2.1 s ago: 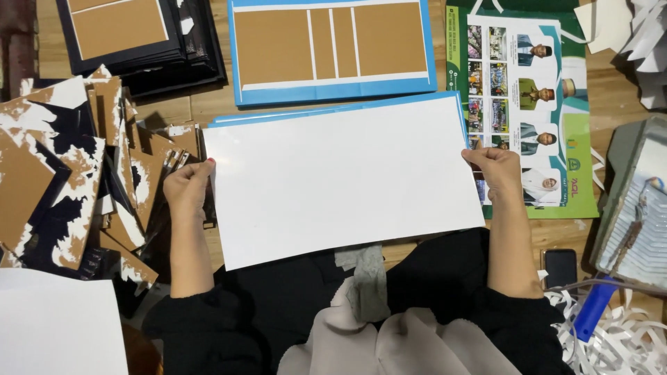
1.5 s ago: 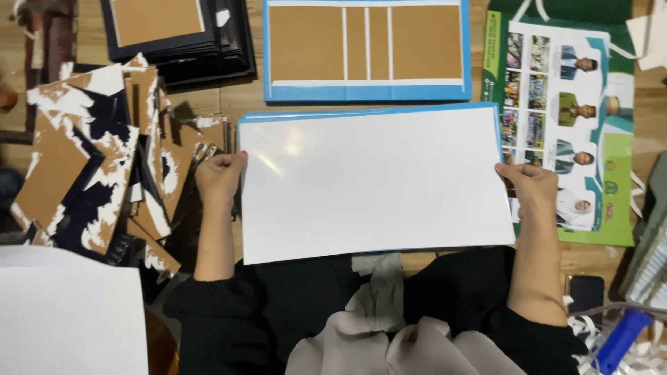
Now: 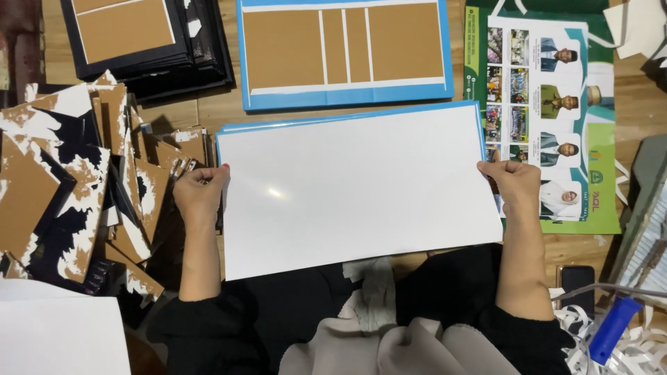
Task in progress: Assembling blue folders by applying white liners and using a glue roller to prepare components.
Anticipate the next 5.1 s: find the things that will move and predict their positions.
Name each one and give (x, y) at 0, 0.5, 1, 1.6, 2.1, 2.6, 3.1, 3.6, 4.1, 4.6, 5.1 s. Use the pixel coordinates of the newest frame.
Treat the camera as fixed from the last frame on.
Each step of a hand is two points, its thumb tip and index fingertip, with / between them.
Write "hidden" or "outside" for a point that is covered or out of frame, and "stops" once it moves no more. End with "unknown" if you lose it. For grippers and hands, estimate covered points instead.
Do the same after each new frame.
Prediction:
grey wiping cloth: (375, 292) (375, 292) (375, 292) (375, 292) (375, 292) (375, 292) (375, 292) (375, 292) (429, 267) (334, 241) (361, 252)
left hand: (223, 172)/(221, 176) (224, 172)/(223, 182) (226, 170)/(225, 181) (226, 167)/(223, 183) (225, 175)/(222, 176) (243, 181)/(213, 159) (374, 221)/(348, 187) (307, 229)/(268, 206) (340, 236)/(317, 202) (341, 290)/(349, 269) (356, 349)/(363, 363)
right hand: (483, 169)/(487, 173) (479, 167)/(488, 178) (480, 167)/(488, 175) (478, 168)/(493, 180) (476, 173)/(490, 168) (480, 172)/(503, 164) (406, 202)/(438, 174) (402, 255)/(410, 244) (427, 243)/(415, 239) (339, 243)/(331, 215) (380, 242)/(363, 226)

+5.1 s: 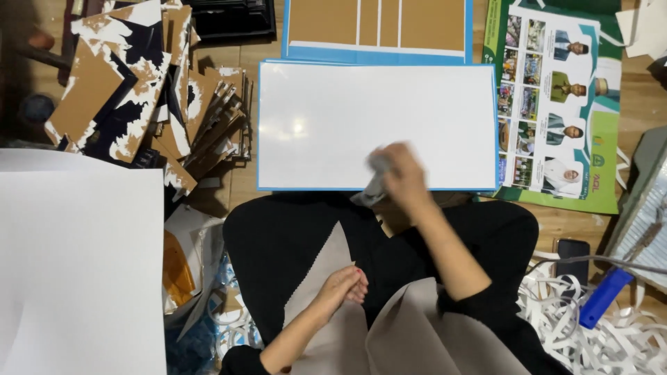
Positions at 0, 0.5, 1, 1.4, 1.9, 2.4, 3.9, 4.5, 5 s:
grey wiping cloth: (376, 177) (366, 154) (400, 172) (401, 139) (265, 154) (355, 94) (483, 80) (447, 181) (384, 77)
left hand: (360, 269)/(365, 283) (238, 181)/(258, 180) (308, 130)/(305, 117) (340, 164)/(340, 146) (371, 201)/(366, 180) (378, 183)/(365, 148) (411, 172)/(395, 127) (377, 152)/(363, 110) (343, 131)/(325, 98)
right hand: (394, 173)/(381, 154) (356, 148)/(365, 121) (387, 180)/(397, 156) (382, 132)/(401, 102) (266, 179)/(241, 151) (343, 88)/(347, 56) (479, 91)/(477, 89) (449, 190)/(447, 181) (376, 73)/(371, 69)

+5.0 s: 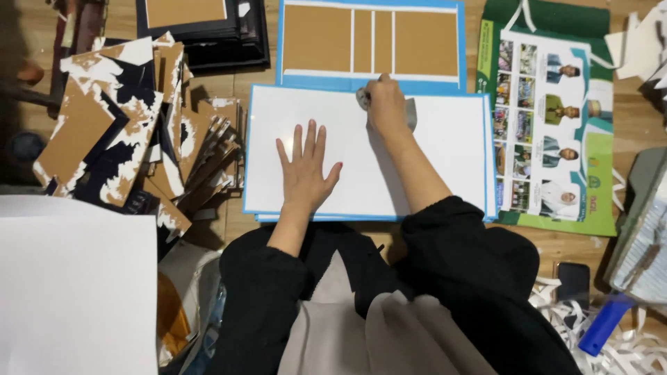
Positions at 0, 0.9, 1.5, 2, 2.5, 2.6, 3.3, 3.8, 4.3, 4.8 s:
grey wiping cloth: (381, 104) (362, 103) (369, 205) (386, 108) (392, 209) (390, 202) (395, 171) (418, 211) (434, 163) (446, 173)
left hand: (342, 162)/(323, 128) (306, 149)/(308, 127) (304, 147)/(302, 126) (314, 146)/(306, 125) (326, 157)/(308, 131) (329, 162)/(310, 134) (334, 162)/(310, 132) (336, 164)/(314, 134) (335, 166)/(307, 132) (303, 188)/(249, 148)
right hand: (373, 100)/(369, 96) (344, 96)/(345, 92) (351, 198)/(348, 195) (370, 101)/(368, 97) (379, 208)/(374, 204) (387, 208)/(386, 201) (397, 154)/(396, 151) (419, 191)/(424, 184) (436, 108)/(462, 86) (272, 182)/(252, 159)

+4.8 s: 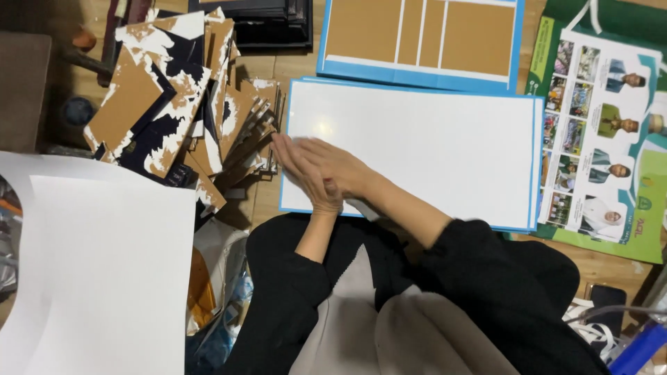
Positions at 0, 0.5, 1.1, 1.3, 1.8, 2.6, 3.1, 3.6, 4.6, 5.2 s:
blue folder cover: (421, 31) (421, 31) (421, 31) (421, 31) (422, 23) (414, 22) outside (409, 149) (411, 152) (414, 153)
grey wiping cloth: (480, 178) (492, 191) (387, 251) (414, 236) stops
left hand: (336, 180)/(285, 134) (337, 148)/(303, 126) (329, 152)/(301, 130) (297, 145)/(277, 140) (328, 36)/(305, 35) (318, 45)/(311, 36) outside (286, 182)/(276, 172) (288, 185)/(278, 184) (386, 188)/(369, 151)
right hand: (304, 170)/(286, 145) (499, 143)/(527, 120) (339, 254)/(338, 230) (481, 174)/(505, 163) (519, 70)/(517, 76) (515, 51)/(524, 44) (576, 39)/(581, 24) (525, 204)/(531, 191) (525, 192)/(537, 192) (471, 158)/(504, 131)

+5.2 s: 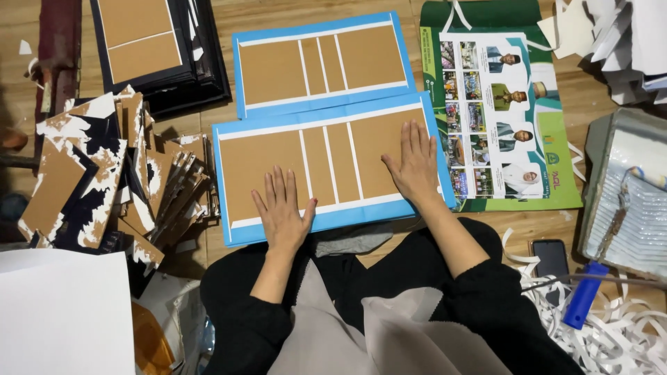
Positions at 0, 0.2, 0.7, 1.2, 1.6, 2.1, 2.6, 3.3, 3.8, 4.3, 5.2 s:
blue-handled glue roller: (608, 242) (608, 242) (614, 229) (603, 240) (629, 226) (617, 226) (632, 218) (468, 131) (477, 185) (462, 97) (491, 95)
left hand: (315, 201)/(291, 172) (315, 199)/(290, 172) (419, 214)/(415, 171) (421, 213)/(422, 175) (421, 212)/(422, 175) (421, 214)/(423, 177) (422, 215)/(424, 178) (423, 220)/(420, 176) (425, 217)/(420, 175) (425, 218)/(422, 175) (425, 211)/(419, 174)
right hand: (383, 156)/(404, 127) (382, 156)/(403, 126) (581, 187)/(615, 186) (579, 266)/(609, 271) (620, 241)/(640, 227) (614, 251)/(625, 231) (623, 238)/(640, 211) (474, 154)/(469, 131) (483, 214)/(481, 182) (467, 122)/(464, 99) (497, 124)/(496, 99)

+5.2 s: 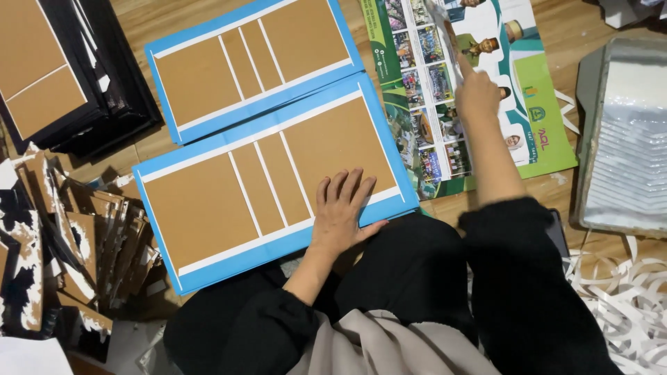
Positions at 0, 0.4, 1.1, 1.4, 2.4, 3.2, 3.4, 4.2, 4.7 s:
blue-handled glue roller: (456, 52) (505, 170) (495, 80) (534, 205) (543, 219) (485, 90) (460, 42) (456, 124) (467, 151)
left hand: (387, 221)/(372, 179) (388, 219)/(373, 177) (388, 221)/(374, 181) (390, 223)/(376, 182) (392, 223)/(376, 183) (389, 224)/(374, 183) (389, 228)/(373, 186) (385, 231)/(370, 187) (444, 191)/(449, 183)
right hand: (467, 88)/(462, 58) (505, 204)/(511, 177) (503, 119)/(501, 88) (548, 260)/(543, 219) (559, 274)/(554, 233) (496, 125)/(484, 91) (468, 77)/(458, 48) (461, 149)/(453, 122) (484, 186)/(471, 157)

